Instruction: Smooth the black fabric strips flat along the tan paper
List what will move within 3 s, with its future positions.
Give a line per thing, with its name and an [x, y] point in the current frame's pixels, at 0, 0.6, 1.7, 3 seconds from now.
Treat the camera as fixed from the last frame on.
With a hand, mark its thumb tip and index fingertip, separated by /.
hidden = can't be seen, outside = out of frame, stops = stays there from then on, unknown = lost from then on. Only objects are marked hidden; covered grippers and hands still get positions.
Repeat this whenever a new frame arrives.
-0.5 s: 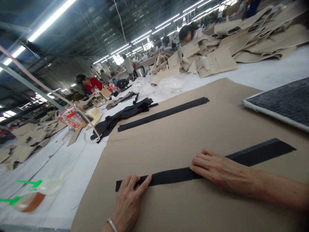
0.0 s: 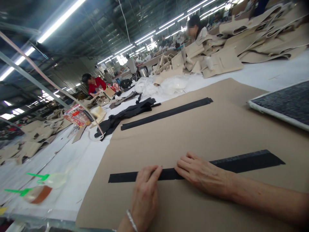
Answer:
left hand: [148, 181]/[159, 168] [166, 182]/[178, 168] [188, 176]/[203, 168] [208, 178]/[220, 168]
right hand: [183, 172]/[181, 175] [196, 172]/[199, 177] [232, 171]/[229, 175] [241, 170]/[243, 175]

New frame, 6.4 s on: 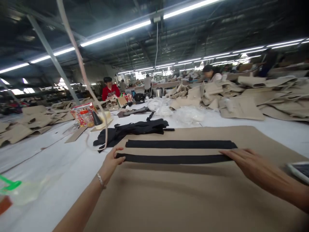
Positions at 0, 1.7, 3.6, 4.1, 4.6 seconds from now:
black fabric strip: [175, 159] [173, 143] stops

